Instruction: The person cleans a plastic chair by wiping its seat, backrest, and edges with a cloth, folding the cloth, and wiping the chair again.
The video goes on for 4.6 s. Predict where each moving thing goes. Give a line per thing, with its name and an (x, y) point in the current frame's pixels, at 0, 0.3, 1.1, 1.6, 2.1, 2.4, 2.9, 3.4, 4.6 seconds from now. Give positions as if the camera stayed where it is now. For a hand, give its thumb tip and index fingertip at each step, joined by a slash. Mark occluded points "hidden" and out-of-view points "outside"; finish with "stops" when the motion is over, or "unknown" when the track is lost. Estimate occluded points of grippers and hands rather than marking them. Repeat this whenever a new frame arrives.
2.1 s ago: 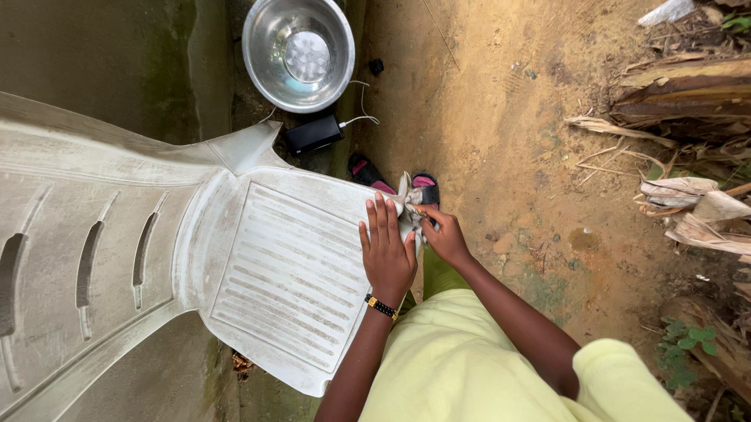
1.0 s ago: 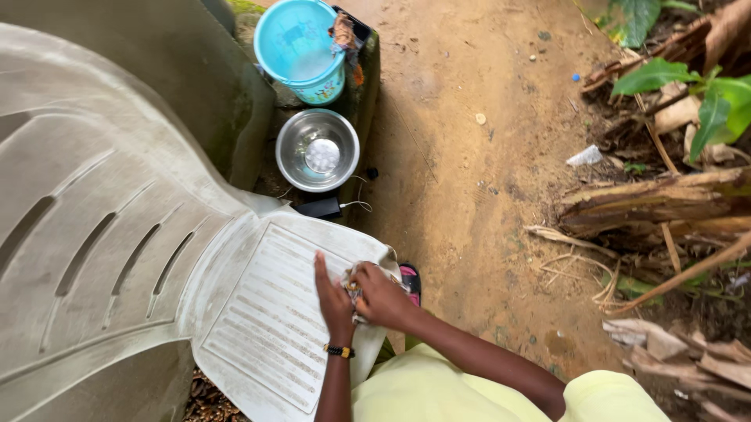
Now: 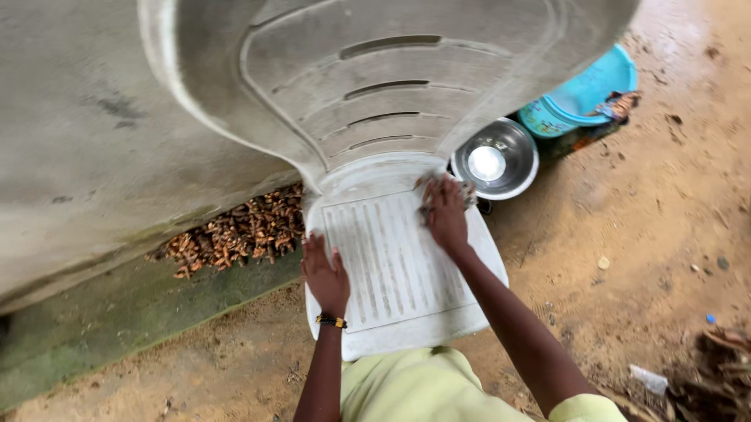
patterned grey cleaning cloth: (445, 193) (361, 243) (473, 218) (408, 278) (474, 224) (486, 248) (470, 220) (485, 274) (481, 306)
left hand: (333, 247)/(319, 232) (326, 251)/(316, 235) (369, 238)/(341, 213) (345, 257)/(317, 235) (340, 267)/(296, 254) (372, 259)/(345, 233) (428, 257)/(421, 229) (428, 261)/(423, 233) (432, 262)/(426, 231)
right hand: (427, 213)/(426, 187) (354, 276)/(346, 250) (456, 234)/(466, 208) (408, 308)/(400, 285) (468, 239)/(485, 217) (482, 262)/(501, 242) (462, 234)/(481, 214) (479, 282)/(497, 261) (459, 317)/(478, 293)

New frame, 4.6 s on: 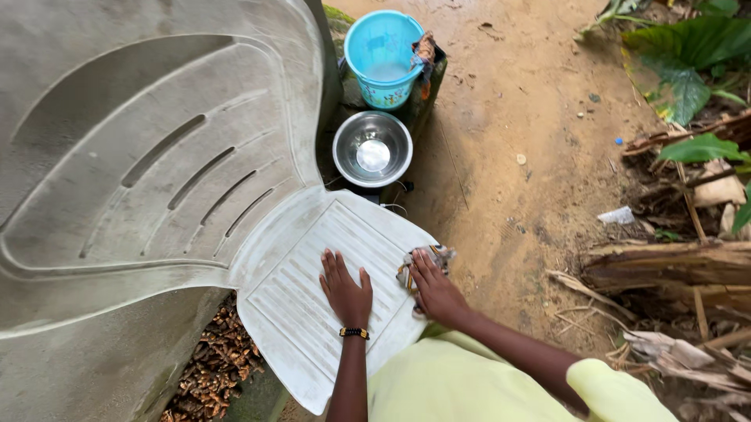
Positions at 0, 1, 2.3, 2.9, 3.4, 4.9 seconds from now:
patterned grey cleaning cloth: (424, 267) (425, 245) (416, 227) (397, 222) (371, 213) (336, 314)
left hand: (360, 268)/(335, 251) (405, 272)/(376, 252) (392, 284)/(373, 262) (353, 300)/(336, 286) (335, 305)/(317, 296) (330, 311)/(316, 306)
right hand: (416, 290)/(414, 260) (409, 268)/(412, 241) (410, 252)/(409, 235) (391, 226)/(392, 226) (370, 227)/(370, 222) (335, 308)/(322, 293)

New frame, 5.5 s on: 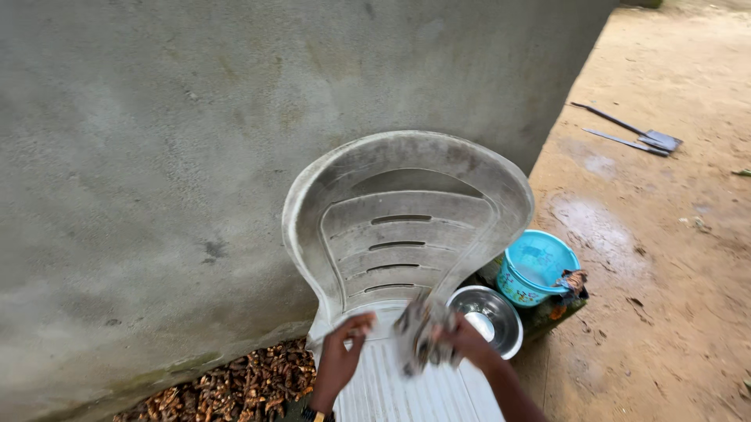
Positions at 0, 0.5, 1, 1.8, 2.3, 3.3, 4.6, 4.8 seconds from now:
patterned grey cleaning cloth: (422, 331) (348, 166) (377, 166) (388, 212) (460, 283) (453, 235) (360, 303) (370, 290)
left hand: (367, 329)/(373, 319) (290, 275)/(288, 254) (298, 274)/(298, 258) (370, 293)/(355, 272) (393, 294)/(390, 281) (380, 326)/(387, 324) (361, 314)/(357, 307) (373, 306)/(372, 291)
right hand: (438, 335)/(437, 307) (319, 180)/(316, 163) (341, 186)/(340, 163) (374, 223)/(361, 209) (450, 295)/(439, 274) (450, 255)/(431, 238) (375, 315)/(364, 295) (381, 310)/(376, 284)

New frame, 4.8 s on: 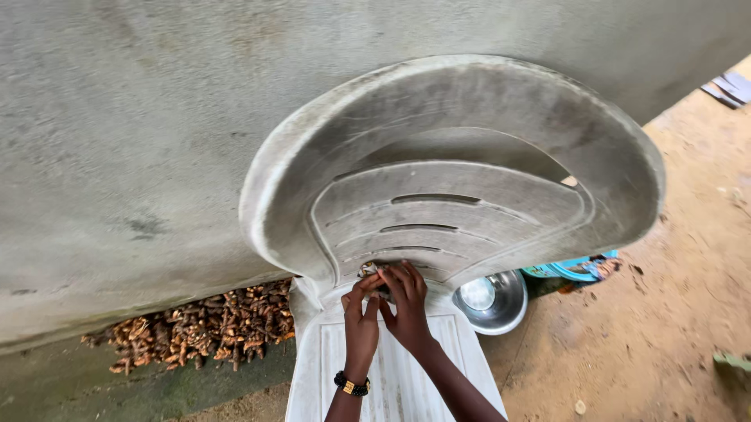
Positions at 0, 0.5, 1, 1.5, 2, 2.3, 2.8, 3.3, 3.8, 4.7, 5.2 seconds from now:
patterned grey cleaning cloth: (373, 275) (404, 275) (426, 262) (414, 265) (365, 277) (421, 279) (381, 292) (370, 278) (354, 279) (421, 281) (374, 264)
left hand: (373, 296)/(375, 276) (372, 300)/(374, 291) (379, 315)/(386, 310) (379, 319)/(386, 314) (374, 322)/(378, 318) (372, 323)/(378, 323) (364, 322)/(367, 320) (346, 333)/(350, 331) (350, 325)/(355, 323) (368, 317)/(374, 314) (367, 315)/(373, 316)
right hand: (381, 300)/(383, 272) (414, 280)/(429, 261) (432, 273)/(437, 258) (427, 269)/(421, 252) (383, 281)/(376, 266) (436, 282)/(428, 267) (400, 288)/(388, 271) (370, 276)/(374, 270) (357, 284)/(365, 278) (435, 275)/(444, 279) (377, 260)/(384, 258)

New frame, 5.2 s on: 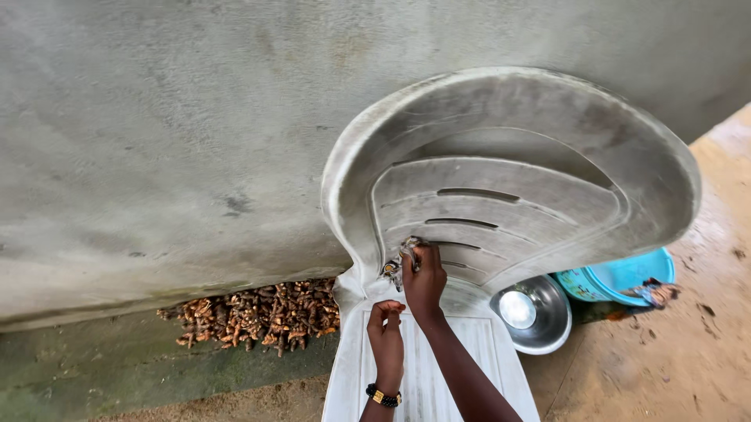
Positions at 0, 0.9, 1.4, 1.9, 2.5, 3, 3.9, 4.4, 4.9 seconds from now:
patterned grey cleaning cloth: (402, 259) (457, 255) (457, 242) (463, 242) (447, 228) (519, 243) (420, 186) (559, 205) (418, 181)
left hand: (394, 308)/(400, 309) (397, 311)/(404, 311) (387, 313)/(394, 315) (417, 305)/(424, 306) (407, 297)/(405, 288) (420, 303)/(425, 293) (407, 274)/(408, 258) (420, 239)/(406, 201) (399, 243)/(417, 213)
right hand: (405, 255)/(412, 253) (457, 247)/(464, 249) (463, 235)/(470, 226) (462, 238)/(471, 236) (455, 211)/(462, 213) (529, 231)/(542, 235) (439, 202)/(430, 181) (565, 225)/(569, 202) (420, 189)/(424, 167)

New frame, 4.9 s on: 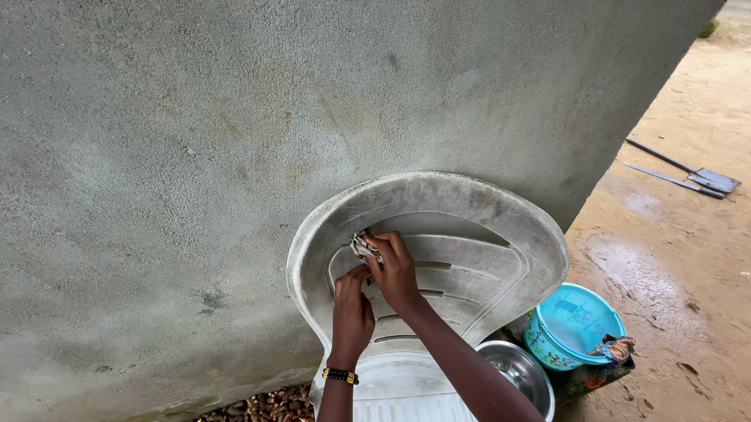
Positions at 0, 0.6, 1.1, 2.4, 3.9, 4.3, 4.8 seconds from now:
patterned grey cleaning cloth: (365, 246) (532, 210) (383, 238) (432, 226) (315, 304) (331, 345) outside
left hand: (361, 302)/(370, 273) (367, 291)/(371, 284) (377, 281)/(372, 260) (379, 286)/(366, 254) outside outside outside
right hand: (368, 253)/(367, 235) (532, 216)/(542, 203) (392, 248)/(384, 241) (438, 237)/(433, 221) (304, 330)/(288, 324) (339, 362)/(323, 357) outside

